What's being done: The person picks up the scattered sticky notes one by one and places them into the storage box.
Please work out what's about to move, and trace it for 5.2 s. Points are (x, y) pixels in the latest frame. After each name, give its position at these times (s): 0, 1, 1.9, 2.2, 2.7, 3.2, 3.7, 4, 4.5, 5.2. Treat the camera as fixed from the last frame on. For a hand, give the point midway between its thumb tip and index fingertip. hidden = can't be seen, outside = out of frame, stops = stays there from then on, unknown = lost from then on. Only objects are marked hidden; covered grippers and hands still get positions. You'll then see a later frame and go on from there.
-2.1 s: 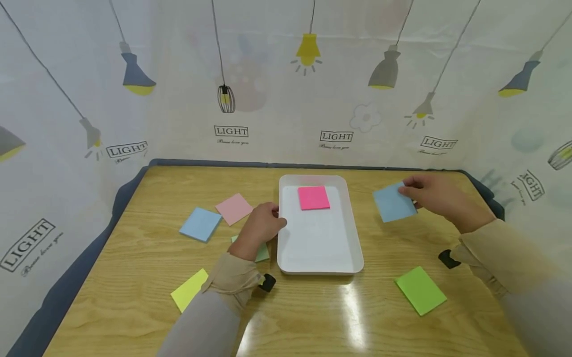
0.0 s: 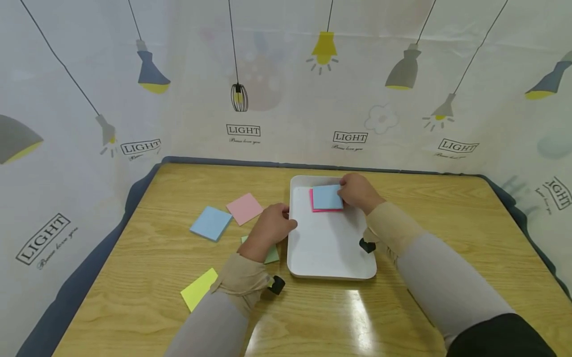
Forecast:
right hand: (339, 188) (343, 189) (393, 211) (415, 224) (430, 263) (423, 280) (420, 284) (421, 285) (422, 282) (427, 275)

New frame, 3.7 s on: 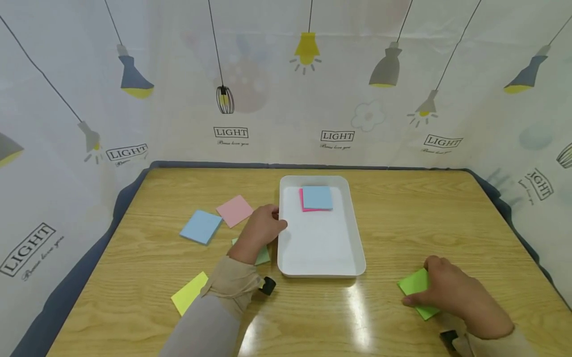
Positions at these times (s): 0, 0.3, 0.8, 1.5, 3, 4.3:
lime green sticky note pad: (422, 293) (421, 291) (423, 289) (421, 291) (385, 252) (320, 220)
right hand: (409, 278) (410, 279) (411, 277) (415, 270) (388, 238) (329, 209)

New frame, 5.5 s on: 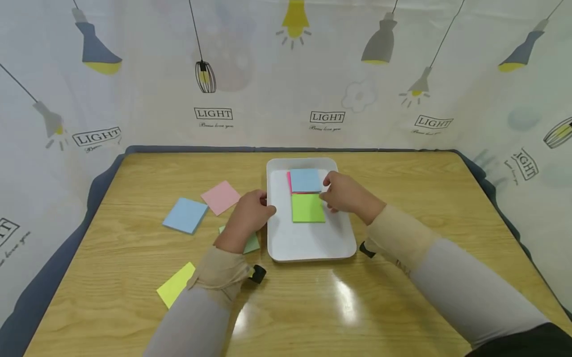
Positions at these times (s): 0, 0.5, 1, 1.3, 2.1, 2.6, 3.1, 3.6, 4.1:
left hand: (273, 200) (273, 201) (273, 200) (273, 200) (272, 200) (272, 201) (272, 200) (271, 197) (265, 188)
right hand: (322, 191) (324, 187) (340, 174) (342, 182) (336, 194) stops

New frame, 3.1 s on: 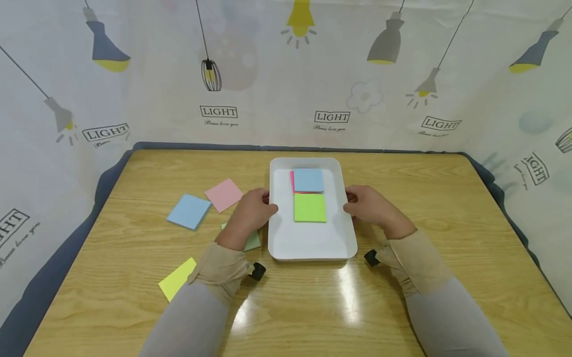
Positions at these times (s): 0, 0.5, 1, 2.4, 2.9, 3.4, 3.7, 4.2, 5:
pale green sticky note pad: (250, 240) (250, 240) (250, 240) (250, 240) (241, 242) (238, 243) (232, 236) (250, 203) (307, 203)
left hand: (275, 199) (274, 196) (268, 187) (250, 231) (246, 235) (243, 227) (236, 223) (243, 195) (297, 194)

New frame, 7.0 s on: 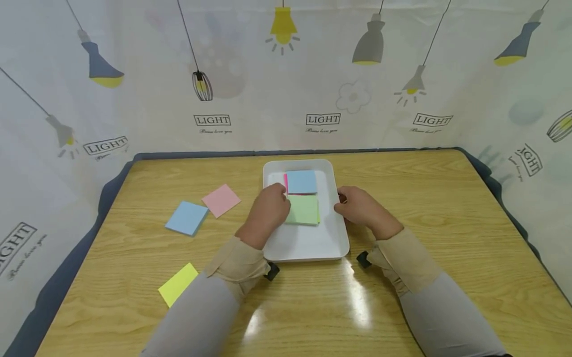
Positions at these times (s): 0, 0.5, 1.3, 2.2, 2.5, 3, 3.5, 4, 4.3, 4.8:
yellow sticky note pad: (180, 285) (180, 285) (180, 285) (180, 285) (185, 292) (189, 292) (192, 288) (194, 273) (206, 242) (248, 214)
left hand: (285, 194) (266, 183) (199, 222) (194, 278) (197, 279) (200, 278) (202, 274) (196, 258) (204, 234) (242, 207)

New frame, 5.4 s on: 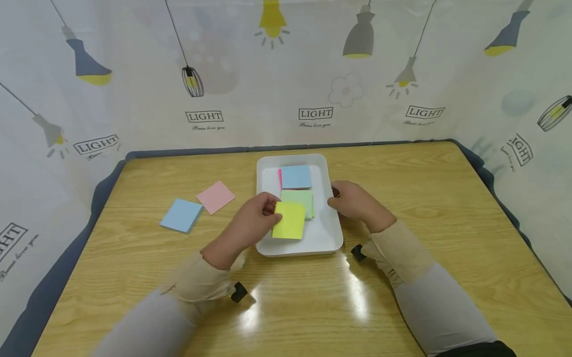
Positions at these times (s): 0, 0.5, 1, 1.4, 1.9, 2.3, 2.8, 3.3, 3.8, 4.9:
yellow sticky note pad: (289, 220) (297, 232) stops
left hand: (282, 208) (289, 218) (285, 223) (286, 220) (274, 196) (245, 179) (224, 188) (223, 195) (225, 197) (230, 202)

